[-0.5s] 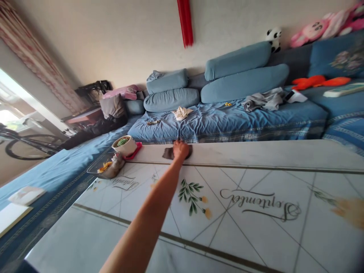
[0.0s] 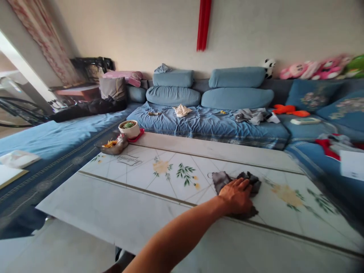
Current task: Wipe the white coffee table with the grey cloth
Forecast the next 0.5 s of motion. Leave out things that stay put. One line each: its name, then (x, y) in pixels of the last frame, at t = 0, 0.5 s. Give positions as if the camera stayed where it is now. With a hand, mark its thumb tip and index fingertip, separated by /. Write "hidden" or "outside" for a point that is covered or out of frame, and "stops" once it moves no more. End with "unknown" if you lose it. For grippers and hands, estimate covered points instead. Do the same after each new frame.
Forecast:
grey cloth: (236, 191) (143, 214)
left hand: (254, 203)/(254, 186) (149, 215)/(162, 201)

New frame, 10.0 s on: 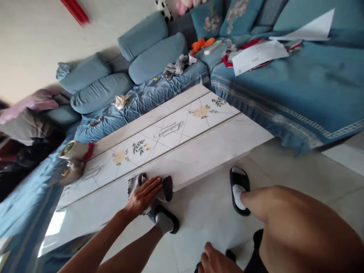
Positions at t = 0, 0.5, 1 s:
grey cloth: (150, 192) (205, 159) (171, 181)
left hand: (155, 193)/(163, 183) (214, 169)/(228, 164) (180, 188)/(194, 186)
right hand: (200, 267)/outside (204, 254)/(203, 247) (200, 264)/(204, 264)

